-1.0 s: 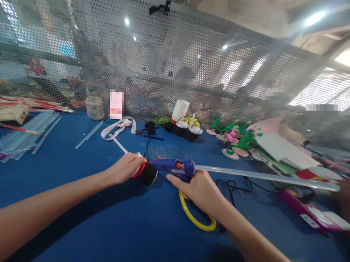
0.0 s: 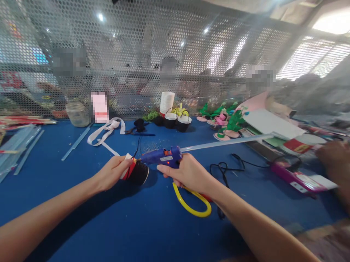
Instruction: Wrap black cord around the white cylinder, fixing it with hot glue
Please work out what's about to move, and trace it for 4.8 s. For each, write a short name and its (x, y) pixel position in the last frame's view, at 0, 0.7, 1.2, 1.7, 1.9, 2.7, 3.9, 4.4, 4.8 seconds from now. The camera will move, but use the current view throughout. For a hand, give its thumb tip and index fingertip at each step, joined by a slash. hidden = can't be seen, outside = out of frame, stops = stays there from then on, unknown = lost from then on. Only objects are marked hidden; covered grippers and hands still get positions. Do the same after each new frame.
white cup wrapped in black and red cord: (136, 171) (136, 172) (136, 173) (135, 172) (135, 173) (144, 180) (147, 184) stops
blue hot glue gun: (166, 157) (165, 158) (165, 160) (179, 135) (182, 142) (187, 155) stops
black cord: (138, 142) (138, 142) (138, 142) (138, 142) (138, 142) (143, 145) (148, 148) (145, 149) (145, 150)
left hand: (136, 158)/(127, 172) (136, 159)/(127, 173) (136, 159)/(127, 173) (133, 158)/(127, 170) (134, 159)/(127, 171) (143, 172)/(133, 186) (144, 172)/(141, 185) (143, 174)/(137, 188) (142, 176)/(136, 189)
right hand: (160, 166)/(169, 176) (160, 168)/(168, 175) (161, 169)/(169, 178) (179, 140)/(183, 147) (183, 142)/(187, 152) (138, 151)/(141, 157) (149, 146)/(152, 154) (146, 152)/(150, 159) (143, 157)/(148, 165)

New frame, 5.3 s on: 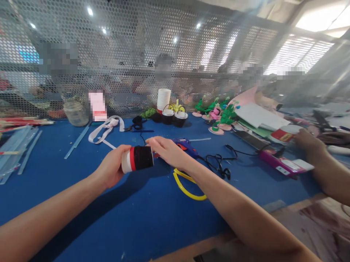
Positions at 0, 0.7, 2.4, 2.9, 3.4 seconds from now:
white cup wrapped in black and red cord: (138, 159) (137, 155) (139, 166) (138, 166) (136, 168)
blue hot glue gun: (186, 148) (186, 148) (179, 143) (176, 136) (169, 158)
black cord: (143, 139) (136, 140) stops
left hand: (133, 146)/(133, 152) (133, 145)/(132, 157) (137, 155)/(130, 165) (135, 155)/(134, 164) (134, 156)/(134, 162)
right hand: (147, 143)/(144, 145) (141, 158)/(141, 146) (183, 142)/(185, 144) (182, 145)/(182, 140) (163, 170)/(163, 169)

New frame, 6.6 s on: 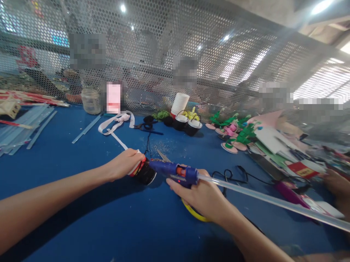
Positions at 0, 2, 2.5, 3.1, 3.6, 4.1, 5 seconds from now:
blue hot glue gun: (177, 172) (166, 194) (176, 176) (176, 171) (176, 169) (176, 173) (184, 147)
right hand: (169, 181)/(175, 188) (170, 197)/(168, 199) (169, 181)/(175, 188) (170, 178)/(179, 187) (169, 178)/(180, 188) (168, 182)/(179, 191) (184, 145)/(186, 154)

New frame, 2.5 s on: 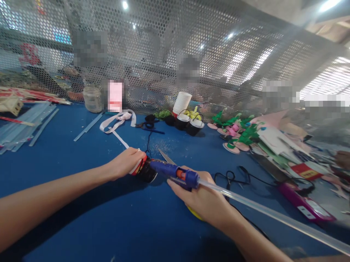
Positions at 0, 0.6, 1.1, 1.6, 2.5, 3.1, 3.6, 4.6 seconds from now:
white cup wrapped in black and red cord: (144, 170) (145, 169) (146, 168) (144, 169) (151, 169) (152, 177) (148, 174) (156, 184)
blue hot glue gun: (177, 175) (177, 170) (178, 168) (177, 172) (185, 146) (213, 164) stops
black cord: (149, 139) (149, 139) (149, 139) (149, 139) (149, 139) (152, 141) (163, 152) (162, 151)
left hand: (146, 155)/(141, 165) (146, 154)/(141, 164) (146, 154)/(140, 164) (146, 153)/(142, 164) (151, 155)/(143, 167) (151, 163)/(142, 175) (147, 161)/(146, 166) (157, 168)/(147, 179)
right hand: (171, 180)/(177, 186) (171, 177)/(180, 186) (171, 177)/(182, 187) (170, 181)/(180, 190) (185, 144)/(187, 153) (147, 148)/(148, 155) (164, 144)/(164, 153) (162, 146)/(164, 157)

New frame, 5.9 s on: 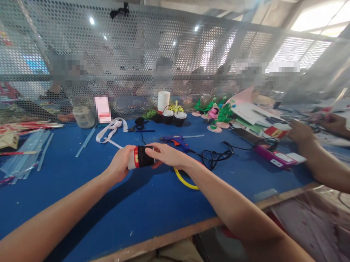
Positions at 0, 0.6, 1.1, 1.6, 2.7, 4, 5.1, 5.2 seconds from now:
white cup wrapped in black and red cord: (142, 156) (140, 156) (144, 158) (145, 163) (138, 166) stops
blue hot glue gun: (177, 141) (177, 141) (177, 141) (174, 138) (163, 161) (165, 158) (163, 151) (163, 151)
right hand: (145, 150)/(142, 150) (143, 166)/(142, 146) (170, 132)/(169, 136) (178, 143)/(178, 141) (165, 165)/(168, 170) (166, 164)/(167, 167) (163, 158)/(170, 163) (163, 158)/(170, 163)

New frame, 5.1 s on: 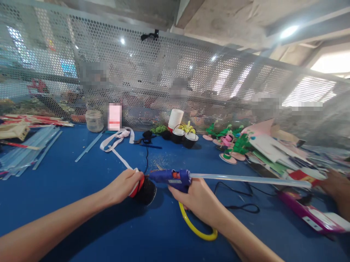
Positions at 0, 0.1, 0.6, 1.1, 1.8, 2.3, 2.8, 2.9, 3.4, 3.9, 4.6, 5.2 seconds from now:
white cup wrapped in black and red cord: (144, 188) (144, 189) (144, 188) (141, 187) (142, 187) (144, 189) (145, 189) (145, 189) (149, 189) (153, 191) (150, 195) (156, 201)
blue hot glue gun: (173, 178) (173, 178) (174, 183) (170, 198) (170, 199) (173, 185) (171, 177) (173, 172) (184, 154) (187, 158) (196, 169) (196, 169)
black cord: (147, 156) (147, 156) (147, 156) (147, 156) (147, 156) (147, 156) (147, 156) (147, 156) (147, 156) (147, 156) (162, 165) (159, 162)
left hand: (146, 171)/(138, 186) (145, 171)/(137, 186) (144, 172)/(137, 185) (143, 173)/(138, 185) (143, 172)/(138, 184) (145, 172)/(138, 184) (146, 171)/(138, 184) (146, 171)/(139, 185) (148, 175)/(136, 187) (152, 182)/(141, 195) (149, 175)/(145, 187) (154, 183)/(143, 200)
right hand: (171, 186)/(179, 195) (171, 186)/(179, 195) (173, 191)/(178, 199) (173, 203)/(175, 210) (173, 204)/(176, 212) (175, 191)/(174, 196) (170, 184)/(176, 192) (171, 182)/(176, 189) (184, 155)/(187, 167) (162, 158)/(170, 174) (165, 160)/(165, 166) (161, 162)/(163, 169)

